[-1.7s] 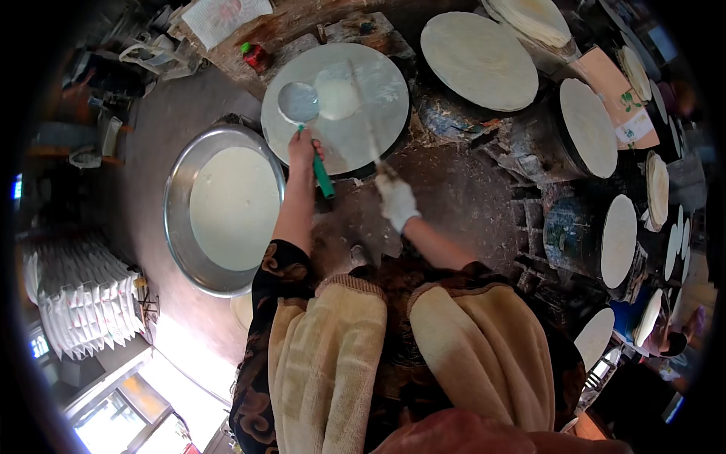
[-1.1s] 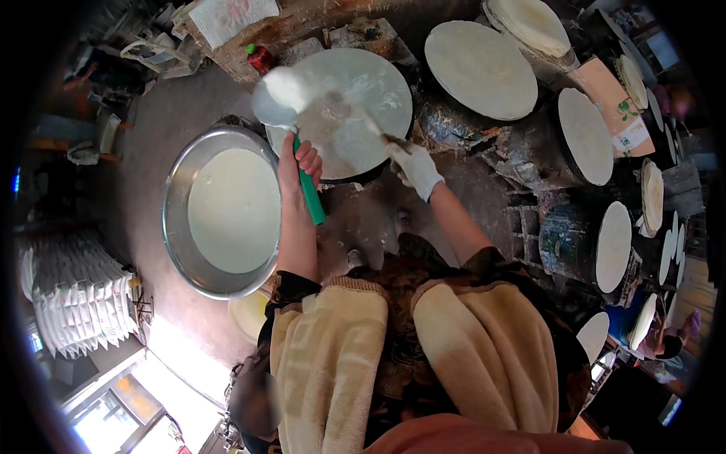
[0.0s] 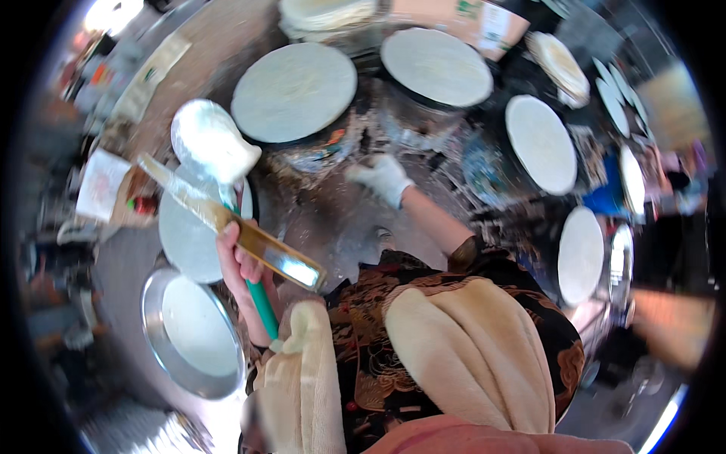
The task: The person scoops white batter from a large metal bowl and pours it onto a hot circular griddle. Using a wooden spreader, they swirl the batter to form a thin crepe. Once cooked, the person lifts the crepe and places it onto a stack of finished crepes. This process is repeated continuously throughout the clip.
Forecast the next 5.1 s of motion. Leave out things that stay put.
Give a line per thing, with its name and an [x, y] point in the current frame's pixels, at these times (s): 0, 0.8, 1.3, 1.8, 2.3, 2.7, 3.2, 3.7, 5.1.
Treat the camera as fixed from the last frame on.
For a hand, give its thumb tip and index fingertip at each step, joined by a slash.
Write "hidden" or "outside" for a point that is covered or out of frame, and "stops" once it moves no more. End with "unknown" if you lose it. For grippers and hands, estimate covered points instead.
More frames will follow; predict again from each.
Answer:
metal ladle with green handle: [230, 195] [230, 193] [233, 131] [244, 99] [249, 101] [271, 87] [316, 69] [280, 67] [237, 123]
long flat wooden spreader: [230, 225] [226, 203] [233, 142] [242, 106] [246, 108] [245, 83] [353, 84] [320, 76] [292, 82]
thin round crepe: [294, 92] [291, 94] [280, 6] [332, 15] [326, 16] [327, 9] stops
left hand: [228, 219]/[232, 239] [235, 199]/[234, 212] [238, 140]/[238, 148] [249, 103]/[249, 100] [255, 104]/[255, 102] [282, 85]/[279, 94] [321, 69]/[324, 72] [270, 82]/[278, 62] [242, 139]/[232, 120]
right hand: [349, 172]/[355, 178] [319, 111]/[317, 106] outside outside outside/[381, 0] [287, 99]/[286, 99] [368, 110]/[364, 120] [324, 106]/[328, 108] [330, 89]/[328, 94]

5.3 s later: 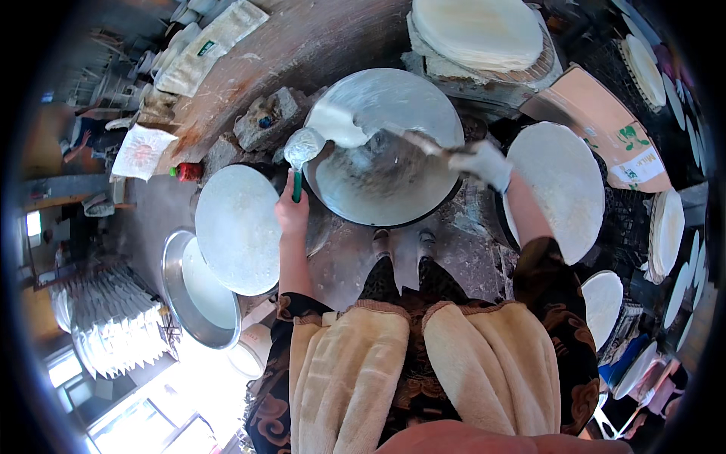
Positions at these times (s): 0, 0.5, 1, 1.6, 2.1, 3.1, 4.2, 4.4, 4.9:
metal ladle with green handle: [297, 169] [303, 197] [333, 234] [283, 250] [232, 273] [210, 278] [236, 260] [239, 256] [256, 243]
long flat wooden spreader: [411, 137] [396, 102] [392, 120] [366, 169] [396, 137] [369, 187] [434, 160] [405, 169] [425, 169]
left hand: [302, 190]/[291, 169] [311, 216]/[298, 198] [340, 252]/[325, 236] [303, 255]/[282, 244] [239, 277]/[253, 281] [207, 282]/[213, 274] [230, 271]/[240, 261] [235, 266]/[246, 252] [253, 256]/[263, 238]
right hand: [453, 161]/[448, 156] [440, 121]/[443, 129] [418, 121]/[418, 123] [429, 140]/[436, 139] [451, 115]/[450, 116] [404, 244]/[412, 235] [471, 214]/[480, 209] [458, 222]/[467, 216] [470, 213]/[475, 208]

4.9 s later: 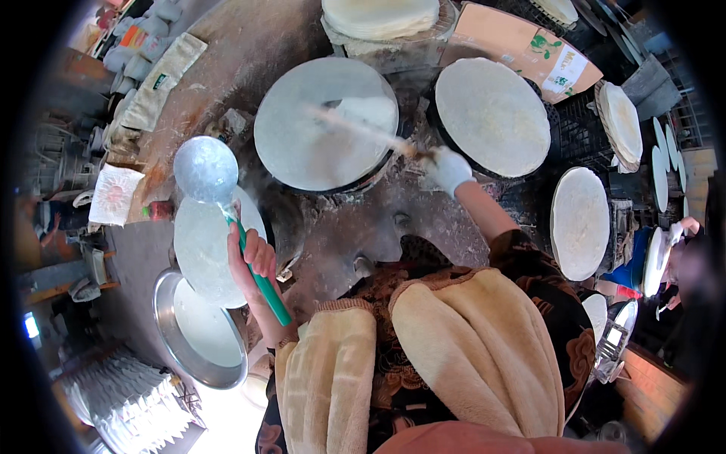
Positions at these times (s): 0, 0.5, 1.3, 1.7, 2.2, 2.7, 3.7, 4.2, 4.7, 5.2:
metal ladle with green handle: [230, 212] [250, 195] [298, 200] [290, 158] [303, 144] [287, 150] [392, 236] [411, 253] [322, 254] [270, 218]
long flat wooden spreader: [370, 131] [367, 76] [349, 116] [353, 125] [351, 126] [364, 145] [378, 246] [401, 264] [313, 269] [266, 234]
thin round crepe: [580, 224] [580, 224] [580, 224] [580, 224] [580, 224] [580, 224] [585, 237] [617, 205] [558, 166] outside
left hand: [230, 227]/[236, 205] [243, 212]/[254, 237] [292, 194]/[295, 219] [289, 153]/[294, 164] [311, 143]/[316, 146] [285, 144]/[289, 168] [386, 244]/[374, 267] [403, 259]/[395, 281] [324, 265]/[325, 267] [273, 230]/[275, 253]
right hand: [422, 153]/[427, 150] [399, 112]/[405, 104] [381, 150]/[379, 147] [396, 147]/[392, 142] [380, 164]/[378, 157] [381, 180]/[377, 168] [551, 251]/[560, 247] [629, 223]/[633, 225] [587, 91]/[589, 85] outside

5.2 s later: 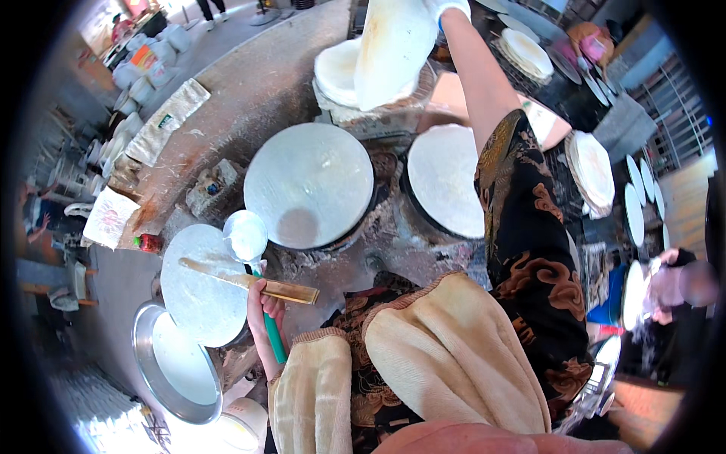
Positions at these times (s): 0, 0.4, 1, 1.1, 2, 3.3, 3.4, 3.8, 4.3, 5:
metal ladle with green handle: [254, 269] [253, 246] [262, 230] [263, 232] [321, 291] [310, 350] [290, 362] [208, 375] [213, 374] [95, 413]
long flat wooden spreader: [250, 283] [248, 260] [256, 242] [255, 244] [313, 307] [297, 356] [270, 363] [173, 365] [209, 376] [109, 396]
thin round crepe: [395, 48] [365, 60] [371, 67] [371, 66] hidden hidden hidden hidden hidden hidden
left hand: [256, 280]/[256, 300] [261, 254]/[262, 271] [266, 239]/[269, 226] [265, 245]/[268, 231] [315, 305]/[315, 322] [323, 360]/[320, 363] [306, 365]/[303, 364] [207, 378]/[218, 379] [211, 371]/[216, 375] [97, 413]/[100, 412]
right hand: outside [409, 56]/[411, 59] [403, 81]/[406, 87] [400, 81]/[400, 88] [481, 297]/[480, 298] [401, 321]/[393, 321] [349, 359]/[338, 354] [215, 374]/[210, 365] [217, 377]/[224, 371] [128, 400]/[134, 399]

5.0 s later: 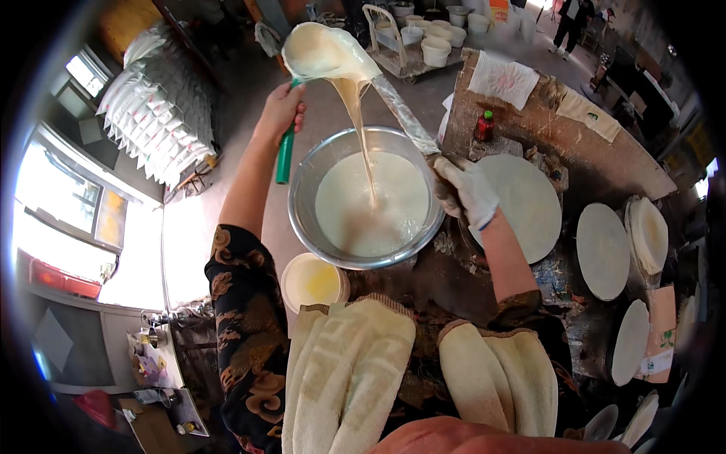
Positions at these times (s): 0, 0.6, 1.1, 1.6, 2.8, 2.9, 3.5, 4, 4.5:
metal ladle with green handle: [297, 83] [349, 173] [499, 186] [601, 382] [588, 452] [592, 450] [608, 430] [613, 417] [614, 407]
long flat wooden spreader: [406, 119] [439, 202] [552, 288] [579, 408] outside outside outside outside [593, 440]
left hand: [302, 87]/[304, 92] [346, 170]/[344, 176] [498, 196]/[504, 200] [600, 383]/[597, 382] [592, 443]/outside [595, 442]/[593, 453] [607, 424]/[608, 433] [613, 409]/[617, 417] [611, 399]/[618, 404]
right hand: [439, 161]/[431, 168] [480, 228]/[474, 234] [548, 339]/[551, 337] [552, 430]/[547, 417] [567, 446]/[559, 448] [572, 445]/[563, 446] [577, 449]/[570, 449] outside [571, 453]/[564, 452]

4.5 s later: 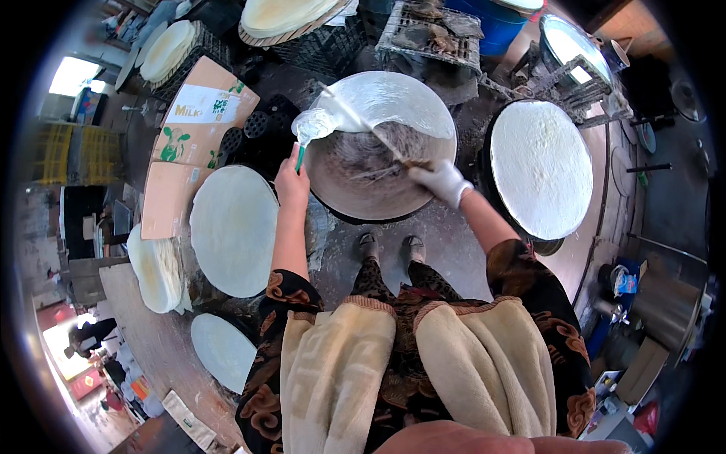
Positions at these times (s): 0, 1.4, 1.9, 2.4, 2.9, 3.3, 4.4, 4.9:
metal ladle with green handle: [303, 145] [358, 247] [228, 230] [210, 256] [198, 276] [190, 315] [252, 269] [270, 257]
long flat wooden spreader: [371, 129] [366, 149] [342, 132] [367, 167] [377, 200] [390, 188] [405, 171] [440, 149]
left hand: [300, 168]/[295, 144] [354, 262]/[350, 243] [239, 234]/[246, 233] [208, 274]/[210, 244] [200, 291]/[211, 269] [188, 325]/[191, 302] [242, 284]/[255, 276] [264, 265]/[273, 288]
right hand: [418, 171]/[421, 169] [421, 125]/[417, 127] [406, 117]/[409, 119] [424, 129]/[425, 132] [420, 260]/[424, 257] [417, 245]/[425, 236] [442, 216]/[448, 208] [468, 198]/[471, 189]

